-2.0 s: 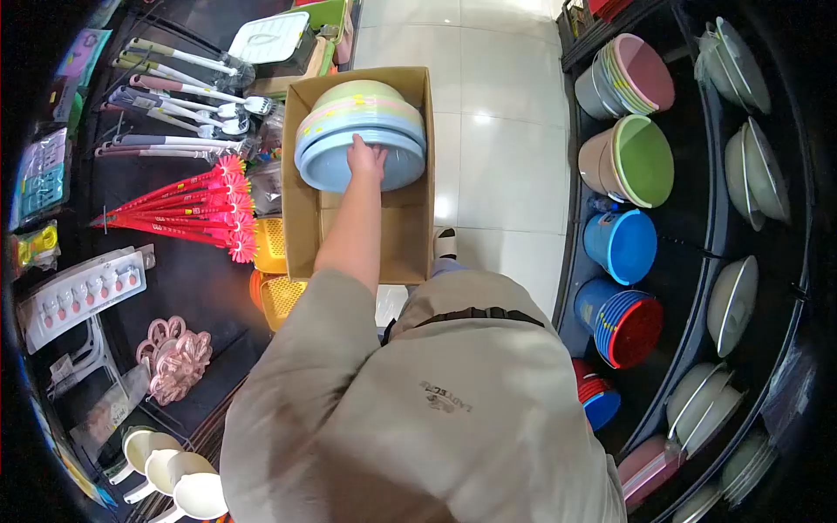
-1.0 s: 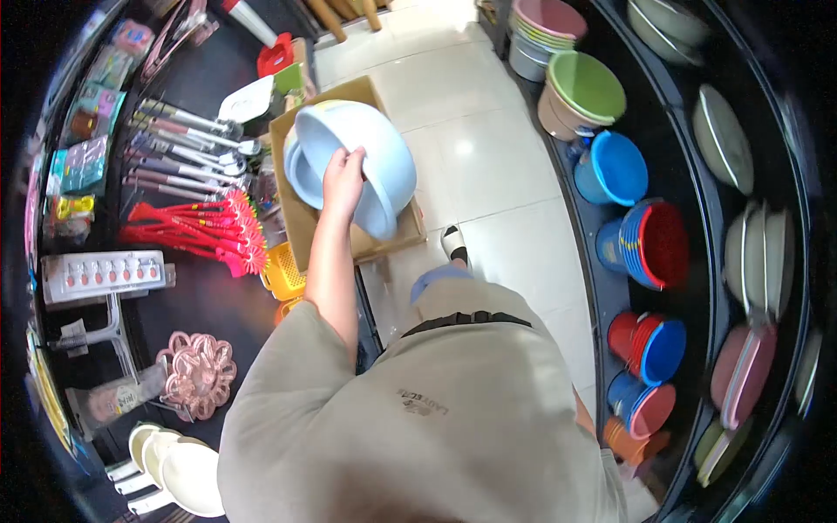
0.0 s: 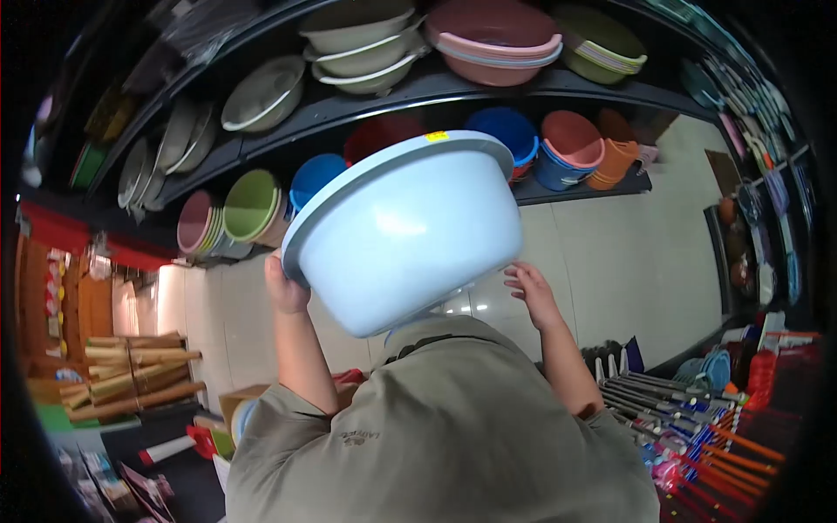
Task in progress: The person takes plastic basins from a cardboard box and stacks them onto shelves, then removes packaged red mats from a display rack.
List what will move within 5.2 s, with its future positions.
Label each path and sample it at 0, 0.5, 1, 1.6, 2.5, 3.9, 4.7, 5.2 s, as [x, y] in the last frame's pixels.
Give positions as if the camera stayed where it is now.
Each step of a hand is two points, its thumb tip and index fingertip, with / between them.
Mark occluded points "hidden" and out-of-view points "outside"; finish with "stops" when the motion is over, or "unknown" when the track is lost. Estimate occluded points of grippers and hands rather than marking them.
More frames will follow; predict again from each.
light blue plastic basin: [403, 229] [396, 219] [455, 185] [665, 216] [667, 58] [615, 61] [605, 51] [605, 40]
left hand: [266, 261]/[301, 234] [281, 191]/[310, 188] [358, 146]/[381, 134] [621, 146]/[619, 138] [637, 38]/[605, 19] [585, 29]/[582, 29] [581, 34]/[565, 18] [593, 47]/[576, 36]
right hand: [521, 271]/[514, 265] [524, 183]/[499, 173] [563, 213]/[567, 193] [711, 292]/[709, 271] [723, 98]/[715, 93] [645, 51]/[639, 54] [643, 52]/[639, 48] [659, 61]/[652, 63]

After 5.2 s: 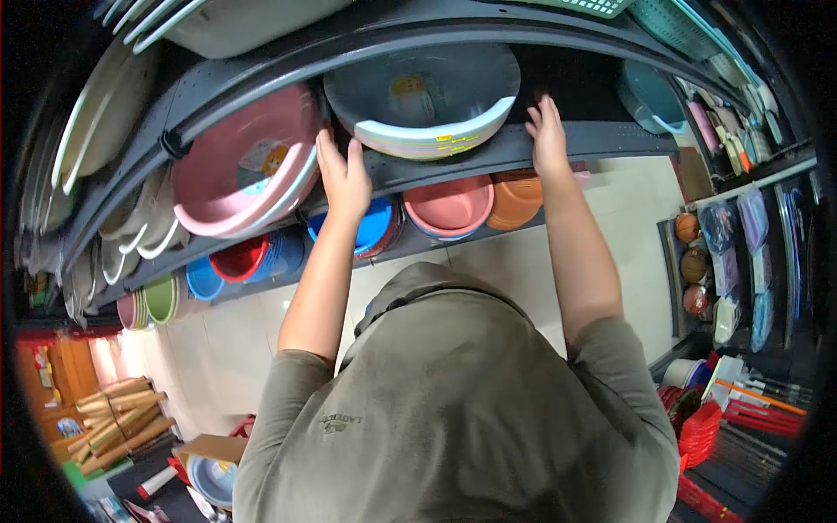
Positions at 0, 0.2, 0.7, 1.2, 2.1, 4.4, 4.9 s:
light blue plastic basin: [214, 480] [214, 480] [214, 480] [214, 480] [214, 480] [208, 481] [181, 480]
left hand: [356, 146]/[331, 129] [385, 251]/[379, 243] [398, 425]/[392, 425] [387, 445]/[382, 444] [342, 480]/[349, 480] [199, 470]/[205, 473] [174, 485]/[174, 486]
right hand: [541, 104]/[537, 100] [536, 232]/[529, 227] [523, 361]/[521, 358] [469, 356]/[471, 348] [298, 398]/[307, 389] unknown

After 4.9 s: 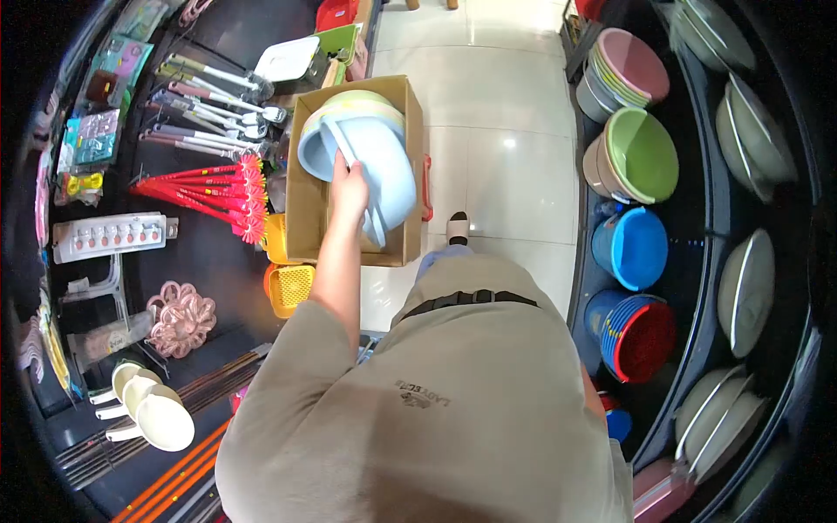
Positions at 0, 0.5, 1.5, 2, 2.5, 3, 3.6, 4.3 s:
light blue plastic basin: [370, 173] [609, 265] [600, 397] [633, 395] [551, 518] outside outside outside
left hand: [358, 161]/[351, 144] [580, 207]/[575, 219] unknown

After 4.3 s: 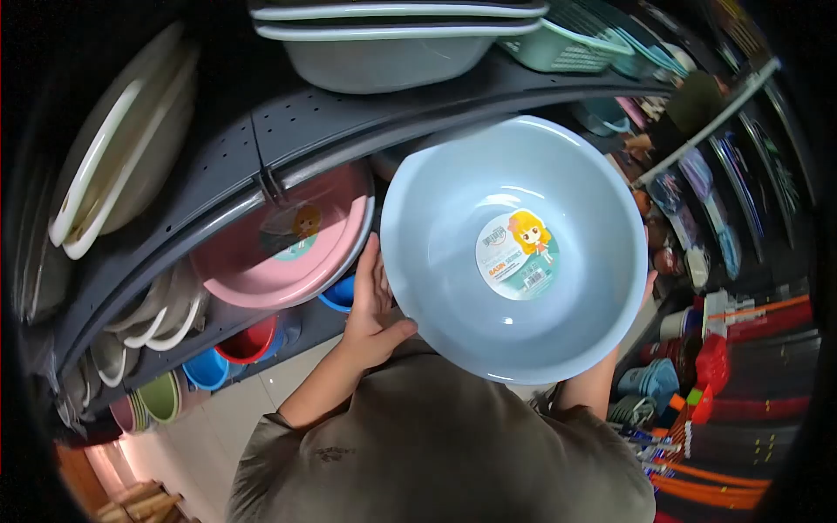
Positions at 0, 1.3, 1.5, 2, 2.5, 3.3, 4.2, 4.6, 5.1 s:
light blue plastic basin: [514, 248] [477, 160] [476, 161] [471, 171] [445, 123] stops
left hand: [421, 324]/[370, 235] [405, 175]/[398, 163] [407, 174]/[400, 163] [409, 165]/[397, 159] [411, 251]/[409, 248] [424, 494]/[430, 491] outside outside outside
right hand: [655, 270]/[635, 225] [513, 95]/[501, 91] [509, 96]/[496, 92] [495, 120]/[488, 113] [531, 166]/[520, 162] [386, 368]/[387, 367] [262, 443]/[264, 440] [252, 439]/[254, 435] [230, 484]/[231, 479]

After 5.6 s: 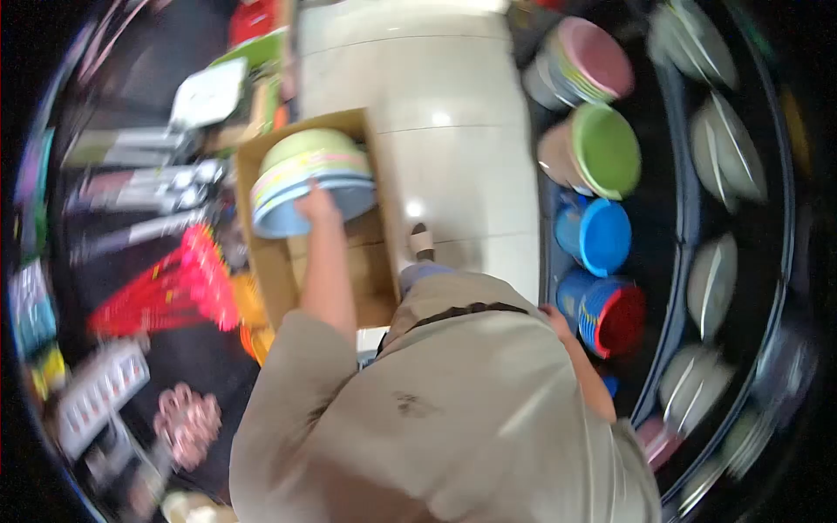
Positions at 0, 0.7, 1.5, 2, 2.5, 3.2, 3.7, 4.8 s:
smaller light blue plastic basin: [314, 207] [317, 253] [603, 349] [592, 449] [546, 504] outside outside [587, 522]
left hand: [311, 175]/[301, 177] [313, 233]/[315, 244] [629, 357]/[615, 337] [623, 450]/[618, 441] outside/[572, 521] outside outside [590, 514]/[601, 506]
right hand: [537, 311]/[538, 308] [517, 385]/[517, 381] [470, 426]/[468, 422] [538, 472]/[535, 463] outside/[516, 514] outside outside outside

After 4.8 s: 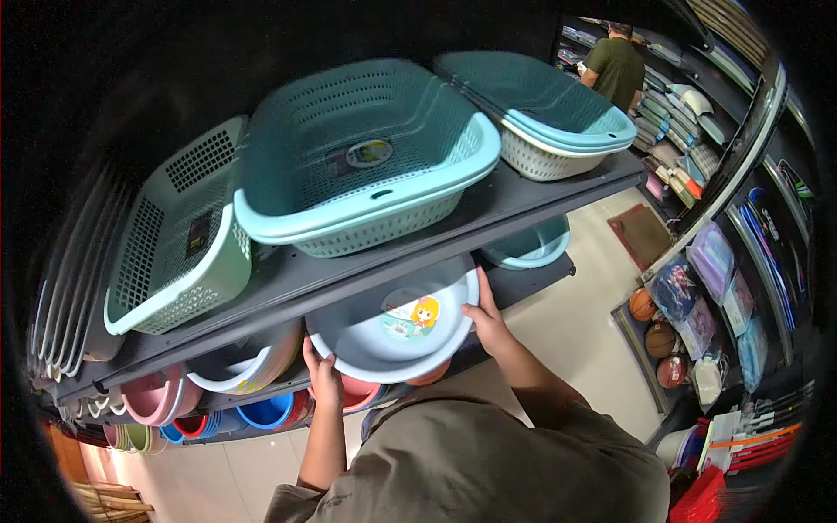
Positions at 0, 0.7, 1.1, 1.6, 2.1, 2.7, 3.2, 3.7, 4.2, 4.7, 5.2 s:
smaller light blue plastic basin: [394, 318] [400, 306] [403, 312] [381, 298] [381, 298] hidden hidden hidden hidden hidden hidden
left hand: [330, 359]/[309, 335] [329, 334]/[311, 314] [330, 328]/[309, 315] [303, 449]/[307, 438] outside outside outside outside outside outside unknown
right hand: [465, 308]/[476, 272] [461, 291]/[470, 258] [459, 283]/[466, 260] [467, 320]/[466, 310] [310, 508]/[311, 502] [301, 472]/[304, 468] [213, 497]/[216, 495] [203, 493]/[205, 491] [179, 492]/[183, 490] [142, 479]/[144, 478] [145, 485]/[148, 484]

